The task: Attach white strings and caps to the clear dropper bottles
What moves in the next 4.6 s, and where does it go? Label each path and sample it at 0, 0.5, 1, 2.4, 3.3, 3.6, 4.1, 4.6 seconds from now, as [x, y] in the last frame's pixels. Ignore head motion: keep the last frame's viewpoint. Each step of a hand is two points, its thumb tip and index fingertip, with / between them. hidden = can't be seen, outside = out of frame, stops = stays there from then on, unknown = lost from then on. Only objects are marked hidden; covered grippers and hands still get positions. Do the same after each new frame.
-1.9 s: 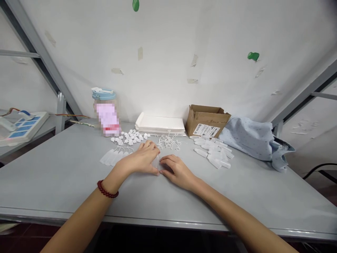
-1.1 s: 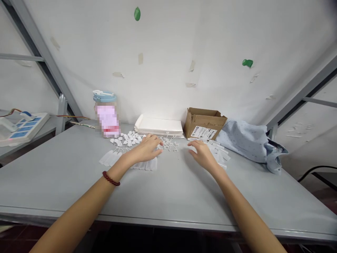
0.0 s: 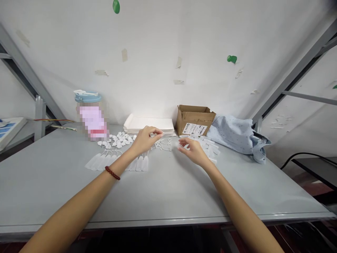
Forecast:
clear dropper bottle: [183, 146] [167, 148] [165, 149] [165, 150] [165, 147] [165, 149] stops
white string with cap loop: [160, 135] [163, 142] [163, 139] [162, 142] [163, 141] [163, 143] [161, 142] [160, 144]
left hand: [163, 134]/[163, 136] [163, 145]/[166, 147] [161, 146]/[167, 149] [163, 148]/[163, 151] [166, 148]/[166, 147] [166, 148]/[166, 150] [165, 149]/[165, 151] [163, 150]/[163, 155]
right hand: [179, 148]/[177, 143] [165, 152]/[168, 143] [165, 152]/[165, 144] [165, 152]/[164, 148] [166, 151]/[164, 146] [165, 152]/[167, 142] [165, 153]/[165, 146] [163, 154]/[163, 149]

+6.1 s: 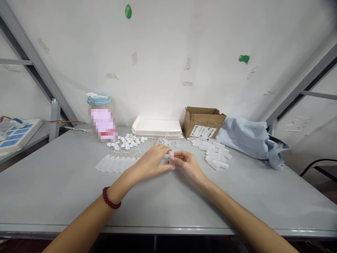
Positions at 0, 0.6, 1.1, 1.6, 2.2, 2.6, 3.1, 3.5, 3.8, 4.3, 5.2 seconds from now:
clear dropper bottle: [172, 159] [162, 163] [159, 165] [158, 167] stops
white string with cap loop: [170, 149] [162, 153] hidden hidden hidden hidden hidden hidden [156, 156] [156, 156] hidden
white string with cap loop: hidden hidden hidden hidden hidden hidden hidden hidden hidden [153, 143] [175, 147]
left hand: [172, 166]/[172, 156] [161, 169]/[160, 165] [158, 171]/[158, 166] [158, 175]/[159, 162] [158, 177]/[160, 162] [159, 177]/[160, 163] [159, 177]/[159, 162] [160, 174]/[157, 159] [156, 142]/[153, 149] [152, 141]/[152, 147] [177, 149]/[180, 153]
right hand: [170, 157]/[172, 157] [164, 168]/[160, 162] [165, 169]/[161, 164] [164, 171]/[160, 164] [163, 172]/[159, 164] [163, 172]/[160, 164] [164, 171]/[161, 163] [179, 155]/[174, 150] [180, 155]/[176, 151] [180, 156]/[175, 154] [178, 151]/[174, 150]

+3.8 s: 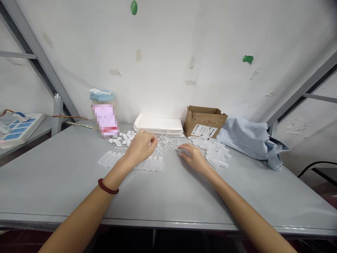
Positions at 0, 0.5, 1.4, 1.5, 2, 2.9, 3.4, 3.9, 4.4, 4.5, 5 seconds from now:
clear dropper bottle: hidden hidden hidden hidden hidden [204, 144] [203, 143] [180, 147] [179, 148] [179, 148] [176, 149]
white string with cap loop: hidden [155, 140] [177, 145] [178, 147] [173, 146] [175, 148] [173, 146] [170, 143] [174, 144] stops
left hand: [158, 139]/[154, 146] [154, 138]/[154, 144] [179, 147]/[181, 150] [179, 147]/[181, 151] [176, 147]/[174, 150] [176, 151]/[177, 151] [175, 150]/[176, 149] [174, 147]/[174, 145] [177, 147]/[177, 147] stops
right hand: [181, 153]/[177, 149] [181, 154]/[176, 152] [180, 149]/[176, 147] [180, 149]/[176, 147] [194, 144]/[191, 141] [209, 147]/[204, 147] [208, 146]/[201, 145] [182, 150]/[178, 143] [181, 152]/[176, 143] [180, 152]/[176, 142] [179, 152]/[173, 145]

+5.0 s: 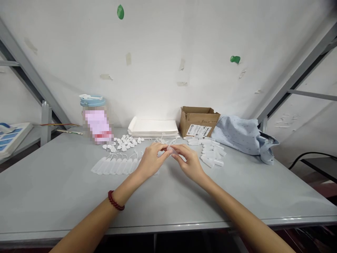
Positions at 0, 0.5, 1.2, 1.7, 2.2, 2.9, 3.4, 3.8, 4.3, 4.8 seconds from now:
clear dropper bottle: [171, 150] [171, 150] [174, 152] [174, 153] [175, 154] [171, 158] [166, 163] [164, 165] [162, 166] [161, 167]
white string with cap loop: [170, 144] [169, 142] [172, 144] [173, 143] [172, 143] [170, 148] [166, 154] hidden hidden hidden
left hand: [171, 150]/[172, 150] [172, 150]/[174, 152] [172, 153]/[174, 146] [174, 154]/[176, 148] [176, 161]/[175, 145] [170, 163]/[173, 152] [168, 169]/[168, 157] [166, 173]/[165, 159] [165, 174]/[163, 162] [164, 176]/[161, 164]
right hand: [174, 153]/[168, 147] [173, 153]/[170, 147] [175, 150]/[172, 146] [175, 151]/[171, 146] [175, 153]/[171, 146] [172, 151]/[169, 153] [170, 159]/[163, 162] [168, 163]/[165, 161] [167, 164]/[164, 164] [166, 166]/[162, 163]

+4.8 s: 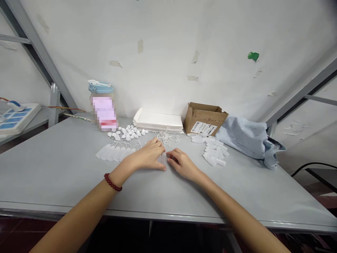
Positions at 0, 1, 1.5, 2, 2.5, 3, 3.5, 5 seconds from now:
clear dropper bottle: [210, 160] [210, 160] [210, 160] [209, 158] [207, 155] [207, 154] [203, 151] [184, 144]
white string with cap loop: hidden hidden hidden hidden [161, 130] [161, 130] [164, 130] [171, 141]
left hand: [166, 169]/[164, 157] [160, 142]/[163, 144] [167, 145]/[167, 148] [167, 136]/[165, 139] [161, 126]/[162, 123] [162, 127]/[164, 125] [164, 129]/[164, 125] [174, 143]/[176, 142]
right hand: [169, 159]/[165, 157] [178, 151]/[172, 148] [205, 149]/[198, 149] [206, 158]/[204, 154] [210, 159]/[204, 155] [210, 159]/[205, 153] [205, 153]/[202, 151] [185, 146]/[179, 137]

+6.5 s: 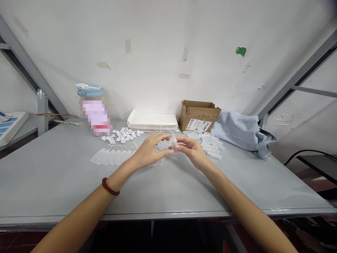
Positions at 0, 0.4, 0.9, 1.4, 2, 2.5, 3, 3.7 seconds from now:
clear dropper bottle: [174, 143] [173, 149] [172, 151] [168, 157] [166, 157] [165, 157] [166, 156] [165, 159]
white string with cap loop: [170, 132] [171, 138] [171, 140] [168, 146] [165, 147] stops
left hand: [173, 151]/[173, 138] [175, 156]/[176, 141] [174, 159]/[176, 142] [172, 165]/[171, 151] [169, 164]/[168, 151] [169, 164]/[167, 153] [171, 164]/[167, 151] [150, 134]/[153, 136]
right hand: [176, 146]/[173, 141] [174, 146]/[170, 143] [174, 143]/[170, 145] [171, 150]/[170, 156] [170, 154]/[167, 157] [170, 155]/[166, 156] [170, 155]/[167, 157] [170, 156]/[166, 152]

